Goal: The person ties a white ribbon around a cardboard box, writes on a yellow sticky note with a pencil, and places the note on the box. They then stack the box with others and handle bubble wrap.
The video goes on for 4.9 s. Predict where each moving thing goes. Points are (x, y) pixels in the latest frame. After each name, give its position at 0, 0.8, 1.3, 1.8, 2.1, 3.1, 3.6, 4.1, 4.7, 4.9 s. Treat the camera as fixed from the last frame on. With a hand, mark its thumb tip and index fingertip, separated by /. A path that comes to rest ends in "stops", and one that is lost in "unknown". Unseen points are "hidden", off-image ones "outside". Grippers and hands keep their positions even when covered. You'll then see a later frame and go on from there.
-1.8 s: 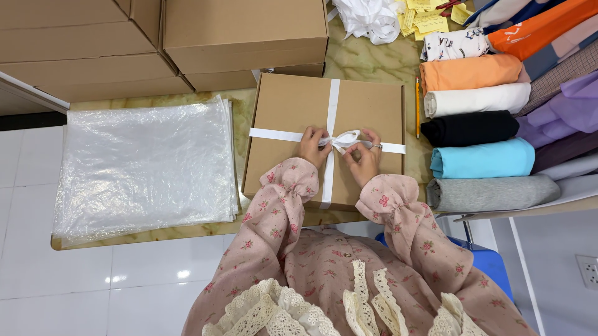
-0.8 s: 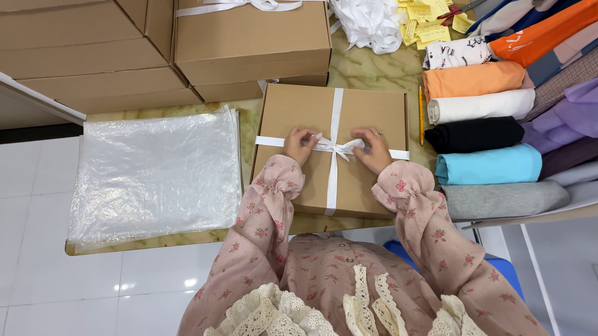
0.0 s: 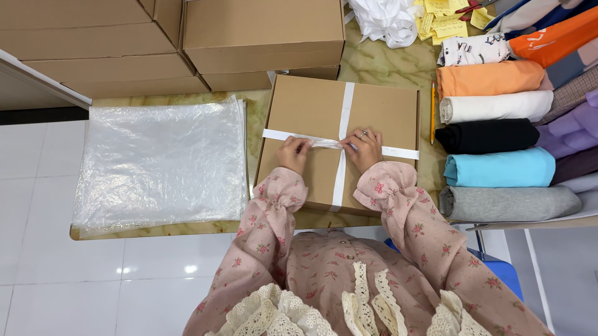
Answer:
white ribbon tied in a bow: (340, 145) (342, 144) (345, 144) (344, 144) (344, 142) (342, 144) (337, 131) stops
yellow pencil with pink eraser: (433, 113) (433, 113) (433, 113) (433, 113) (433, 113) (433, 113) (433, 113) (433, 92) (489, 38) (474, 21)
left hand: (311, 143)/(311, 142) (329, 152)/(312, 159) (328, 133)/(320, 135) (328, 138)/(326, 150) (326, 134)/(328, 140) (315, 150)/(315, 146) (305, 144)/(306, 144) (337, 103)/(342, 106) (410, 49)/(412, 55) (413, 49)/(415, 53)
right hand: (342, 145)/(343, 144) (342, 145)/(343, 141) (362, 150)/(364, 139) (361, 143)/(362, 140) (367, 139)/(369, 141) (385, 145)/(380, 145) (419, 143)/(422, 142) (416, 111)/(423, 111) (459, 45)/(451, 46) (447, 32)/(455, 31)

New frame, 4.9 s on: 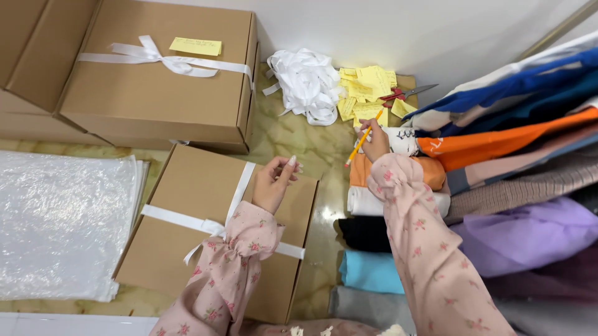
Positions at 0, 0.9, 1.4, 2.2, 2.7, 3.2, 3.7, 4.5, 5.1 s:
yellow pencil with pink eraser: (364, 136) (383, 99) (384, 91) (383, 100) (380, 85) (381, 88) (388, 100) (269, 239) (212, 250)
yellow sticky note: (373, 79) (373, 79) (376, 76) (382, 81) (379, 70) (376, 65) (370, 73) (262, 172) (217, 226)
left hand: (293, 161)/(297, 164) (291, 144)/(289, 151) (291, 147)/(290, 154) (290, 161)/(290, 168) (296, 162)/(296, 169) (296, 164)/(297, 171) (297, 163)/(297, 171) (247, 182)/(261, 181) (208, 226)/(208, 207)
right hand: (355, 130)/(362, 130) (382, 102)/(391, 96) (384, 84)/(386, 91) (379, 98)/(385, 98) (381, 79)/(386, 82) (383, 77)/(388, 84) (383, 83)/(393, 91) (263, 215)/(277, 221) (218, 224)/(245, 225)

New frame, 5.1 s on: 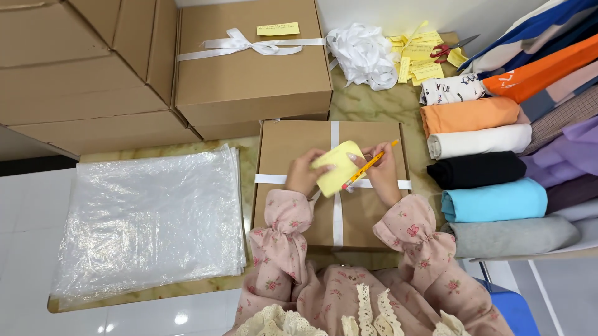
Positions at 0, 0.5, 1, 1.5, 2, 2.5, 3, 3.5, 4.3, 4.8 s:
yellow pencil with pink eraser: (369, 165) (382, 169) (397, 157) (374, 169) (374, 176) (371, 167) (377, 169) (378, 172) (377, 174) (365, 172)
yellow sticky note: (338, 168) (353, 155) (340, 157) (340, 161) (341, 162) (341, 170) (346, 167) (343, 167) (341, 170) (340, 171)
left hand: (332, 169)/(328, 153) (342, 162)/(335, 134) (338, 171)/(327, 134) (339, 171)/(337, 151) (343, 173)/(338, 150) (342, 173)/(340, 161) (335, 170)/(332, 158) (334, 164)/(330, 155) (337, 162)/(334, 156) (339, 162)/(336, 159)
right hand: (352, 156)/(376, 152) (355, 152)/(369, 152) (377, 144)/(383, 149) (353, 157)/(377, 154) (352, 166)/(373, 161) (349, 165)/(378, 155) (358, 154)/(384, 153) (362, 150)/(380, 155) (362, 151)/(379, 157) (344, 158)/(369, 158)

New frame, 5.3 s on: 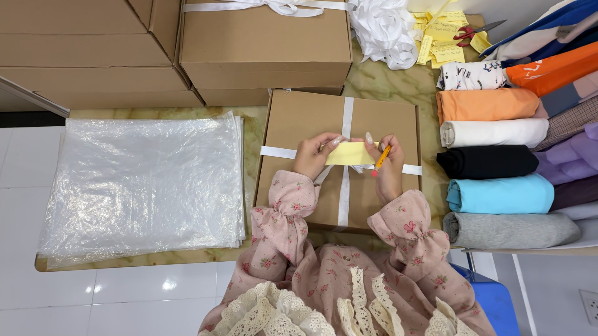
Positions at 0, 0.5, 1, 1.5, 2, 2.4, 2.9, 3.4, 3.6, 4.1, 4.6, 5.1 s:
yellow pencil with pink eraser: (383, 157) (391, 155) (388, 158) (373, 147) (409, 127) (391, 115) (349, 116) (345, 120) stops
yellow sticky note: (351, 153) (348, 155) (352, 147) (337, 137) (325, 136) (325, 135) (318, 132) (310, 129) stops
left hand: (339, 139)/(345, 135) (320, 135)/(331, 131) (328, 142)/(330, 138) (316, 136)/(312, 129) (307, 133)/(301, 131) (309, 135)/(300, 131) (308, 153)/(313, 137) stops
right hand: (363, 132)/(381, 144) (371, 134)/(381, 145) (382, 131)/(388, 141) (359, 125)/(371, 133) (382, 110)/(376, 115) (357, 111)/(370, 116) (316, 110)/(319, 114) (307, 114)/(314, 125) (310, 118)/(315, 126) stops

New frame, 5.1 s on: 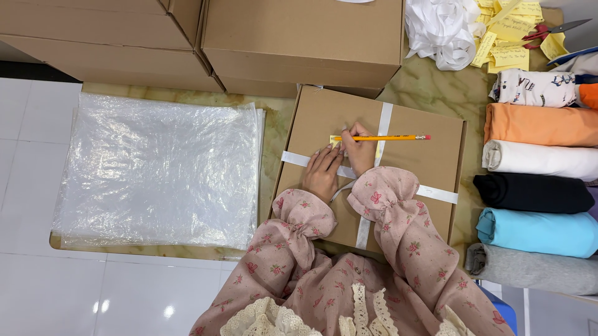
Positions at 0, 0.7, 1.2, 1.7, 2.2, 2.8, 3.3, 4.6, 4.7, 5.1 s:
yellow pencil with pink eraser: (381, 138) (382, 139) (382, 139) (384, 139) (384, 140) (390, 140) (388, 141) (389, 146) stops

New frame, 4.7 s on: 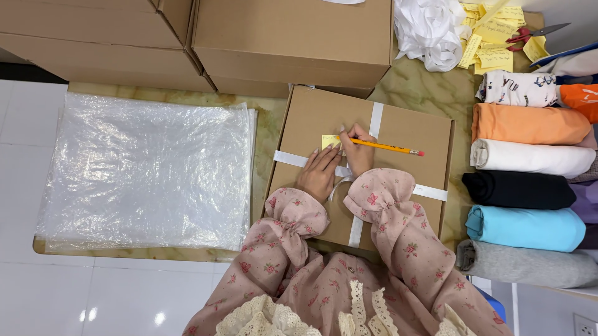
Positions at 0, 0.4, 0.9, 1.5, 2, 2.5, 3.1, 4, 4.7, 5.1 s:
yellow pencil with pink eraser: (379, 146) (382, 145) (384, 144) (386, 144) (385, 146) (390, 147) (392, 143) (405, 139) (397, 147) (398, 146)
right hand: (344, 130)/(347, 142) (346, 133)/(350, 143) (348, 134)/(352, 143) (349, 132)/(353, 142) (352, 133)/(355, 144) (353, 132)/(355, 142) (357, 133)/(360, 142) (365, 130)/(368, 138) (361, 133)/(364, 142) (362, 134)/(365, 144)

